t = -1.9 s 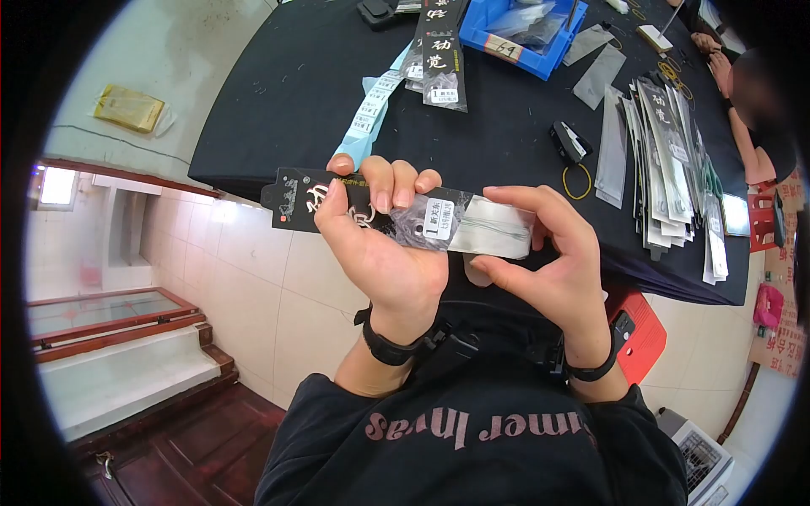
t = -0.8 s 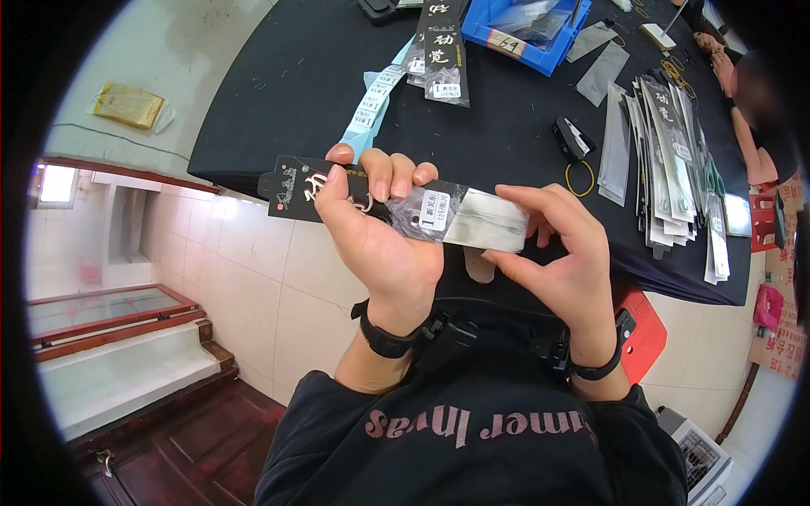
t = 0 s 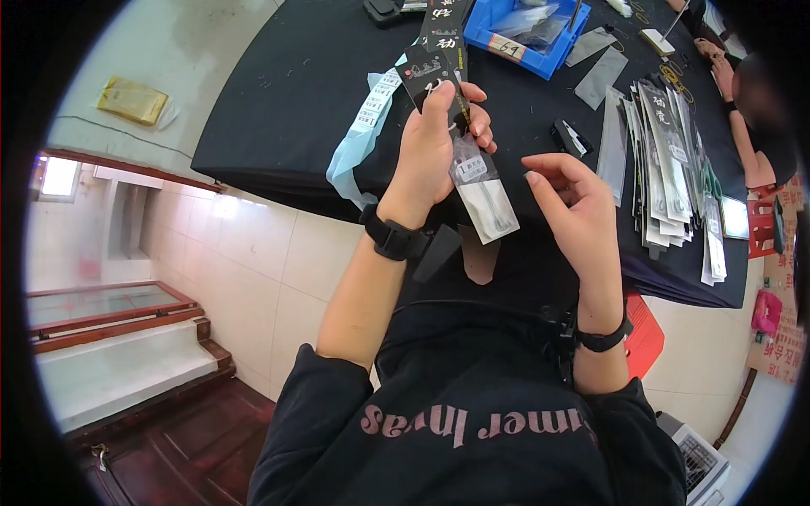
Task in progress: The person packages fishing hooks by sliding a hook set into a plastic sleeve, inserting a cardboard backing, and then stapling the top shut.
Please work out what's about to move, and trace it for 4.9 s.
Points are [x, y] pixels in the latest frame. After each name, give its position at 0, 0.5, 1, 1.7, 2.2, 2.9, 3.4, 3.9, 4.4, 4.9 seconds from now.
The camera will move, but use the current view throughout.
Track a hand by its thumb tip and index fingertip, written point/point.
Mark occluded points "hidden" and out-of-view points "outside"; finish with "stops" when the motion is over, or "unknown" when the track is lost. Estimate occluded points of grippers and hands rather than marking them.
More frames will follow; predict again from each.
fishing hook packet with black header card: [463, 145] [460, 146] [425, 166] [465, 176] [411, 166] [413, 178] [409, 179] [403, 187] [402, 192] [400, 194]
left hand: [444, 80]/[477, 98] [440, 80]/[475, 98] [361, 109]/[388, 117] [426, 109]/[495, 102] [317, 139]/[367, 107] [305, 156]/[340, 121] [313, 155]/[345, 127] [324, 155]/[352, 135] [322, 158]/[355, 120] [315, 167]/[350, 145]
right hand: [533, 179]/[529, 165] [522, 202]/[524, 190] [513, 225]/[543, 168] [503, 205]/[508, 203] [563, 198]/[575, 175] [550, 205]/[533, 182] [518, 230]/[526, 165] [501, 236]/[511, 175] [492, 243]/[502, 184] [493, 244]/[500, 186]

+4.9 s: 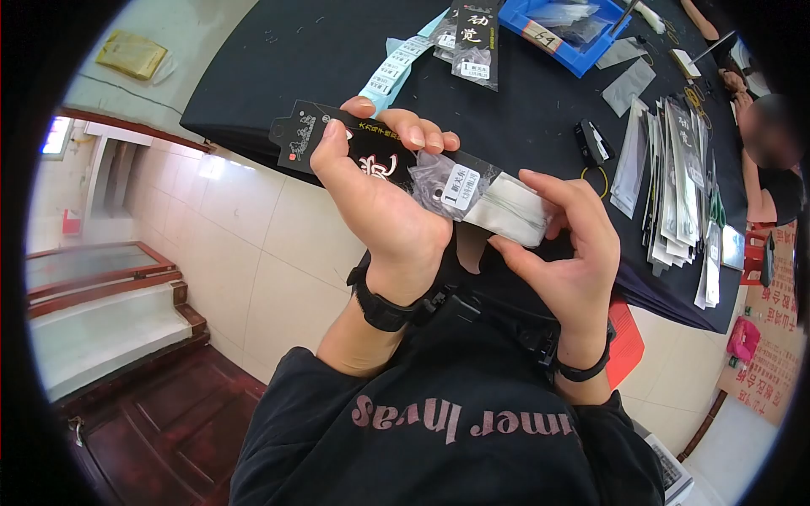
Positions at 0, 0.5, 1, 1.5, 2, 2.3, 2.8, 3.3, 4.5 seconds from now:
fishing hook packet with black header card: [419, 173] [423, 174] [425, 173] [467, 132] [520, 125] [531, 119] [529, 121] [527, 126] [554, 172]
left hand: [323, 129]/[369, 109] [334, 128]/[376, 110] [336, 123]/[378, 108] [439, 55]/[477, 74] [505, 43]/[561, 64] [557, 108]/[585, 134] [545, 100]/[564, 132] [557, 132]/[561, 176] [577, 171]/[582, 207]
right hand: [509, 241]/[530, 181] [511, 239]/[530, 182] [512, 239]/[531, 182] [545, 174]/[553, 149] [522, 149]/[516, 156] [535, 146]/[525, 147] [554, 140]/[535, 139] [618, 137]/[603, 137] [576, 92]/[563, 102]

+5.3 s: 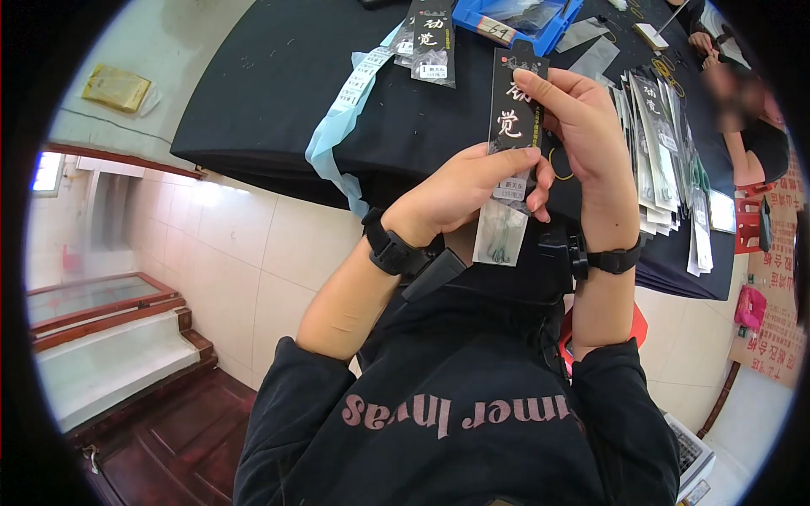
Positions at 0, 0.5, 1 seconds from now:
fishing hook packet with black header card: [511, 154] [521, 176] [517, 180]
left hand: [533, 146]/[543, 182] [531, 157]/[531, 156] [518, 142]/[514, 141]
right hand: [521, 77]/[513, 89] [533, 108]/[543, 143] [529, 129]/[542, 156]

